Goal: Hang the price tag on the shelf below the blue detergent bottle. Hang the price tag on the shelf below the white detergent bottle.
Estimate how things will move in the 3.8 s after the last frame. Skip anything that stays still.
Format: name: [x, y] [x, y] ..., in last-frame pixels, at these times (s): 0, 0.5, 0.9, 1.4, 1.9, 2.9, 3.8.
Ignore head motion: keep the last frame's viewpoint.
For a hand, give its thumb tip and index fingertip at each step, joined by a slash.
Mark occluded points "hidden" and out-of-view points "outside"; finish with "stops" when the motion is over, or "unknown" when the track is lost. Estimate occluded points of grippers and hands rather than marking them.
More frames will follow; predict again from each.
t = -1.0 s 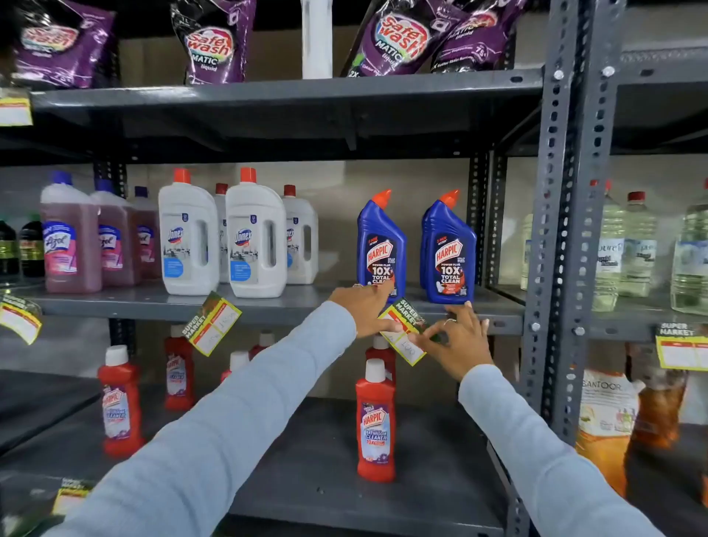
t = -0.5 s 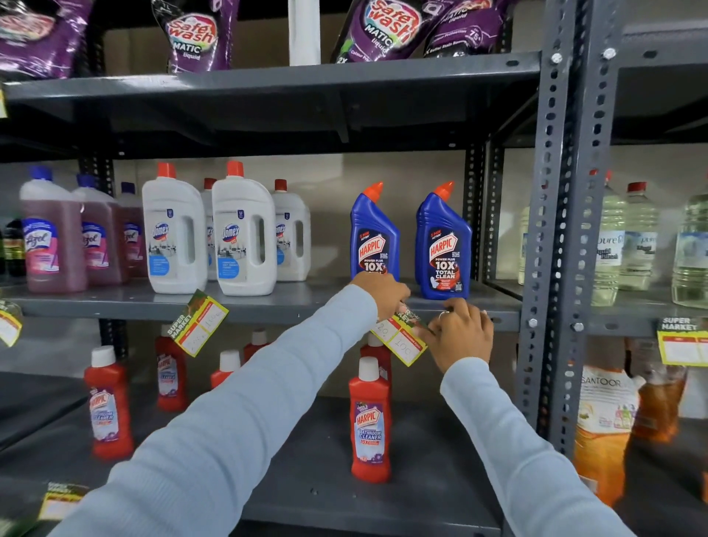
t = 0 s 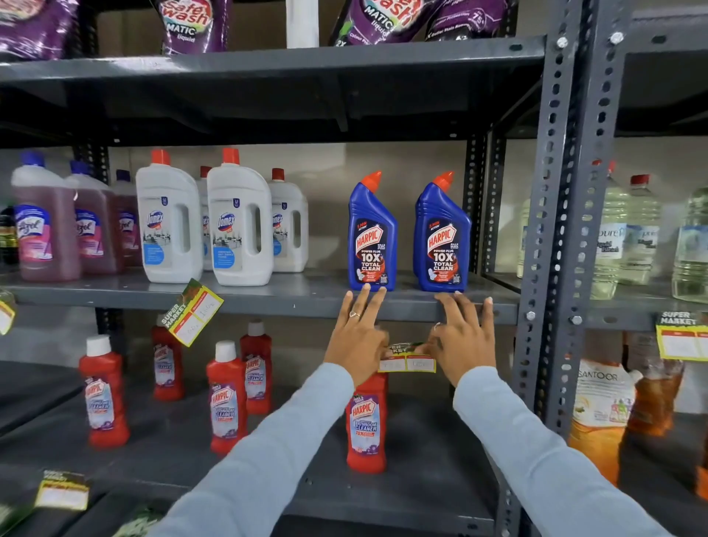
yellow supermarket price tag: [406, 359] [410, 329] [409, 328] [384, 327] stops
yellow supermarket price tag: [191, 313] [191, 313] [191, 313] [191, 313] [184, 322] [172, 333] [172, 314]
left hand: [389, 345]/[382, 345] [394, 309]/[386, 306] [394, 308]/[375, 312] [269, 315]/[262, 302] [159, 307]/[151, 319] [159, 314]/[152, 315] [156, 300]/[143, 293]
right hand: [421, 349]/[431, 339] [416, 305]/[439, 300] [419, 304]/[449, 305] [389, 297]/[382, 281] [188, 292]/[200, 281] [190, 323]/[205, 318] [197, 298]/[216, 294]

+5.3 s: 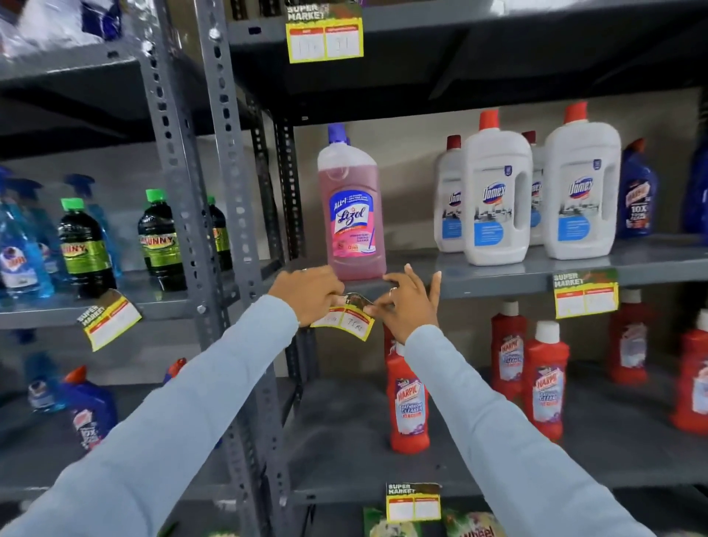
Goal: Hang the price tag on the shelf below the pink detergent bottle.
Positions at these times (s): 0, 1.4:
left hand: [341, 296]/[340, 299] [331, 297]/[310, 289]
right hand: [366, 307]/[370, 306] [370, 290]/[392, 279]

